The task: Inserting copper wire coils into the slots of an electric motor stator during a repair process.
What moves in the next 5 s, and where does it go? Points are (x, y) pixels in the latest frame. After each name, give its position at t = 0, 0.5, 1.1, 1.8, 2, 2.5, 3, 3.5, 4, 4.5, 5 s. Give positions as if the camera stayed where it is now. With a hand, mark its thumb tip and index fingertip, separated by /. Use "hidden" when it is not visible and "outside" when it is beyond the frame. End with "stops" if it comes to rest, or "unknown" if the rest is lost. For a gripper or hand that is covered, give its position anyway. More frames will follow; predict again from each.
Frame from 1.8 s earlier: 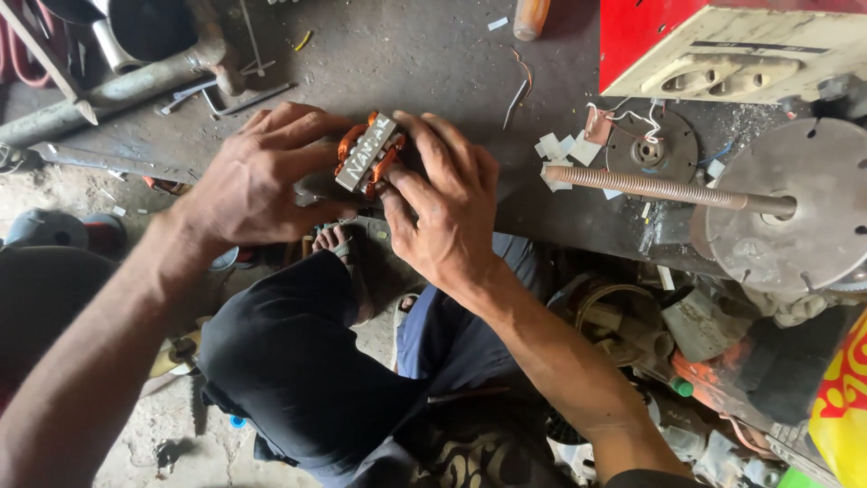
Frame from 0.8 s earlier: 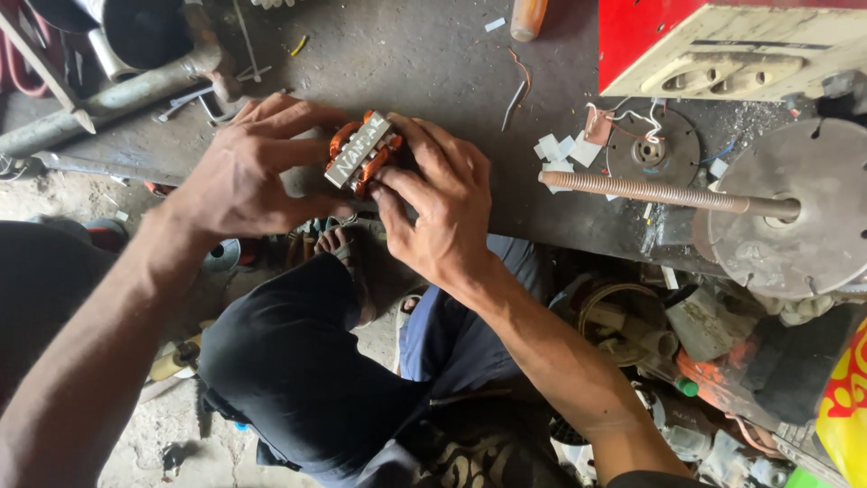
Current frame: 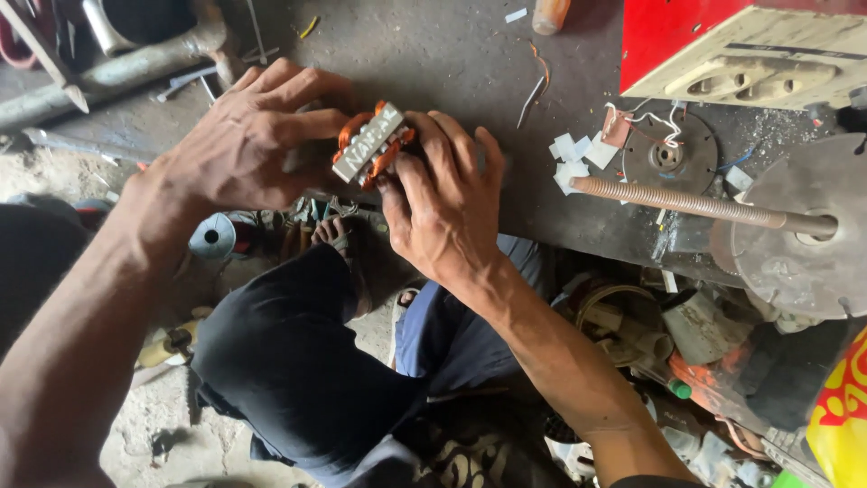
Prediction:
motor stator with copper coils: (370, 144) (365, 137) (358, 132) (356, 134) (352, 140) (355, 150) stops
thin flat stick tool: hidden hidden hidden (526, 321) (516, 249) (453, 197) (440, 181) (431, 188) (431, 178) stops
left hand: (334, 178)/(357, 128) (333, 155)/(350, 133) (345, 167)/(373, 155) (314, 151)/(346, 135) (311, 160)/(338, 143) (319, 161)/(340, 139) stops
right hand: (386, 180)/(386, 152) (383, 176)/(385, 155) (491, 308)/(491, 304) (468, 328)/(462, 336) (464, 252)/(455, 240) (409, 191)/(404, 170) (391, 179)/(387, 162) (389, 188)/(384, 181) (383, 181)/(380, 171) (387, 177)/(383, 168) (390, 179)/(385, 167)

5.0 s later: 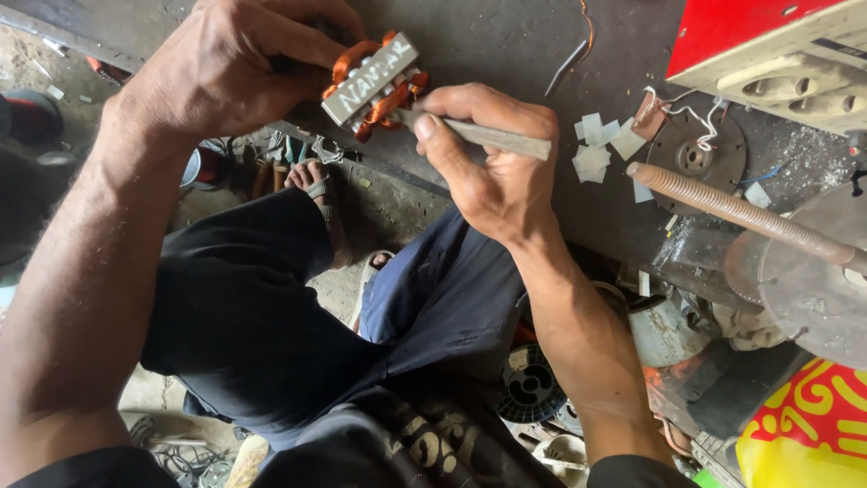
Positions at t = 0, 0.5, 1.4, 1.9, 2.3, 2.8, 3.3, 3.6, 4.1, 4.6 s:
thin flat stick tool: (471, 133) (477, 141) (477, 136) (469, 144) (482, 153) (417, 179) (411, 175) (409, 185) (398, 204) (453, 233)
left hand: (336, 93)/(364, 74) (333, 94)/(359, 77) (356, 146)/(322, 9) (356, 147)/(325, 17) (356, 146)/(338, 25) (360, 149)/(348, 40) (352, 145)/(339, 18) (352, 144)/(360, 31) (359, 122)/(348, 10) (321, 145)/outside
right hand: (423, 125)/(418, 110) (429, 132)/(418, 119) (423, 127)/(420, 114) (422, 132)/(416, 121) (442, 148)/(432, 138) (403, 134)/(389, 108) (388, 148)/(386, 116) (393, 142)/(389, 120) (395, 144)/(388, 126) (404, 181)/(396, 158)

